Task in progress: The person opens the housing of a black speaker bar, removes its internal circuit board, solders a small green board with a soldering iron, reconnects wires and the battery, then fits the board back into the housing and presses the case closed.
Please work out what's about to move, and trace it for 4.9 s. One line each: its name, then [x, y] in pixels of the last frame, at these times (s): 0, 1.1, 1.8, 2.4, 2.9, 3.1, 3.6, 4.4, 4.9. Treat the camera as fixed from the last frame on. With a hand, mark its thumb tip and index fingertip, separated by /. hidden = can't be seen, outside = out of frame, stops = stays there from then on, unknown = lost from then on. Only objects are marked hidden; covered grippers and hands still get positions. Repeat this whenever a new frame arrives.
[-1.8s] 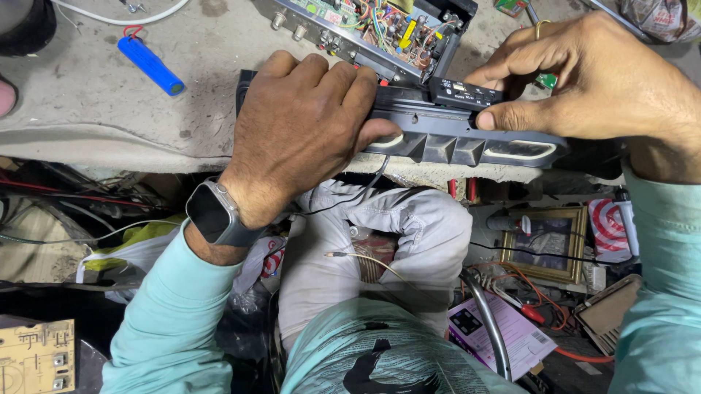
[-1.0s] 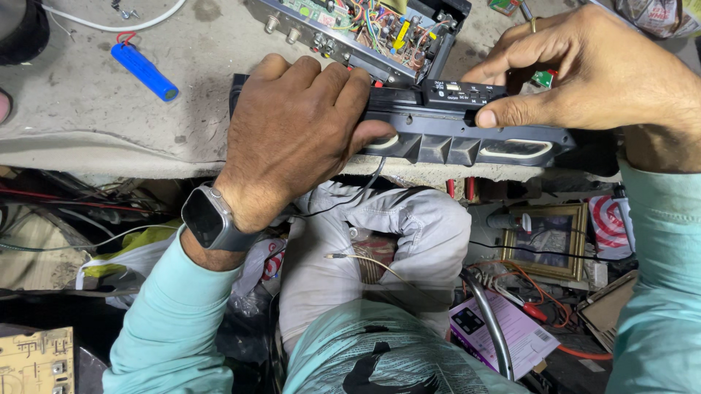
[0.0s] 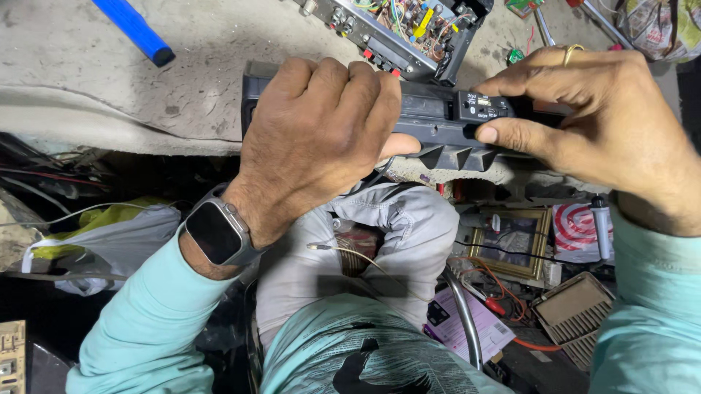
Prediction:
black speaker bar: [440, 126] [439, 122] [433, 122] [435, 121] [435, 123] [443, 124] [461, 133] [429, 124] [442, 126]
small black audio module with green circuit board: [486, 107] [494, 104] [496, 108] [496, 111] [494, 111] [496, 113] [485, 114] [461, 98] [466, 102]
left hand: [414, 148]/[375, 78] [409, 152]/[376, 79] [410, 156]/[378, 86] [409, 155]/[378, 87] [410, 155]/[376, 79] [420, 145]/[380, 78] [425, 141]/[383, 87] [400, 137]/[371, 78] [398, 135]/[370, 71]
right hand: [492, 143]/[492, 94] [495, 121]/[508, 98] [478, 126]/[497, 70] [474, 130]/[500, 77] [472, 133]/[492, 75] [493, 150]/[519, 52] [508, 140]/[511, 96] [474, 133]/[496, 50] [469, 132]/[502, 37]

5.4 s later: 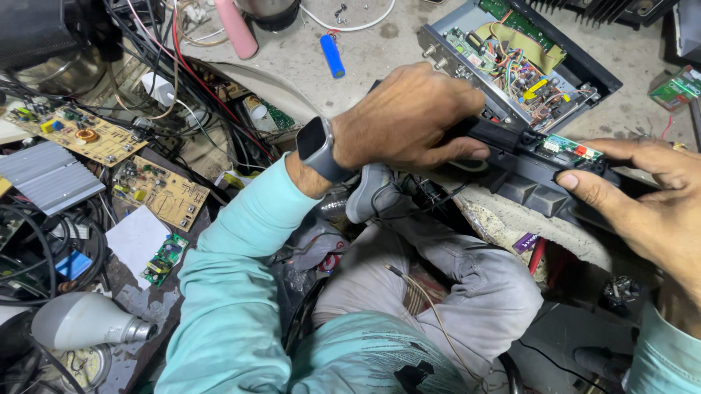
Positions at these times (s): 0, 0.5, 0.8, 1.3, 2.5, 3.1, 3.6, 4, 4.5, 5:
black speaker bar: [531, 166] [528, 169] [528, 173] [513, 176] [568, 196] [544, 183] [539, 181] [532, 172] stops
small black audio module with green circuit board: [565, 152] [568, 157] [568, 164] [555, 176] [553, 185] [636, 180] [626, 167] [577, 166] [572, 160] [584, 148]
left hand: [484, 157]/[459, 116] [516, 168]/[492, 141] [514, 173]/[498, 142] [507, 189]/[525, 138] [501, 196]/[519, 152] [510, 208]/[538, 141] [517, 205]/[551, 130] [530, 205]/[566, 95] [538, 206]/[565, 92] [529, 184]/[556, 101]
right hand: [565, 178]/[574, 145] [565, 182]/[581, 155] [567, 189]/[573, 165] [562, 198]/[609, 141] [576, 219]/[621, 164] [661, 211]/[693, 189] [626, 179]/[675, 131] [563, 189]/[585, 135] [551, 188]/[580, 138] [612, 178]/[618, 149]

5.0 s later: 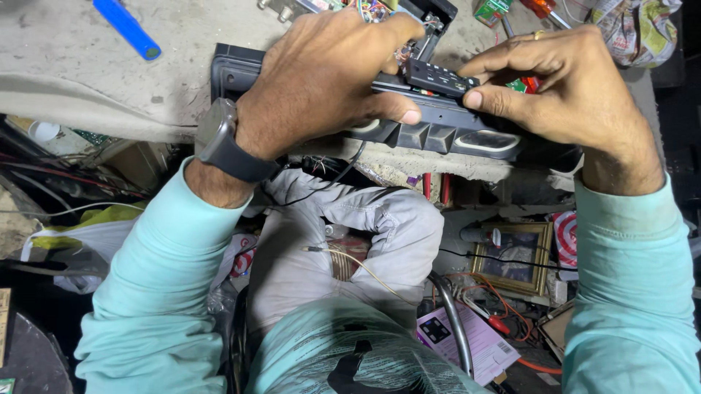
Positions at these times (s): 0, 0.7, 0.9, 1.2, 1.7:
left hand: [410, 129]/[408, 35] [415, 125]/[398, 61] [418, 127]/[399, 60] [419, 129]/[395, 66] [413, 132]/[397, 59]
right hand: [470, 102]/[466, 72] [480, 94]/[464, 69] [481, 93]/[464, 70] [480, 93]/[461, 66] [466, 100]/[448, 64]

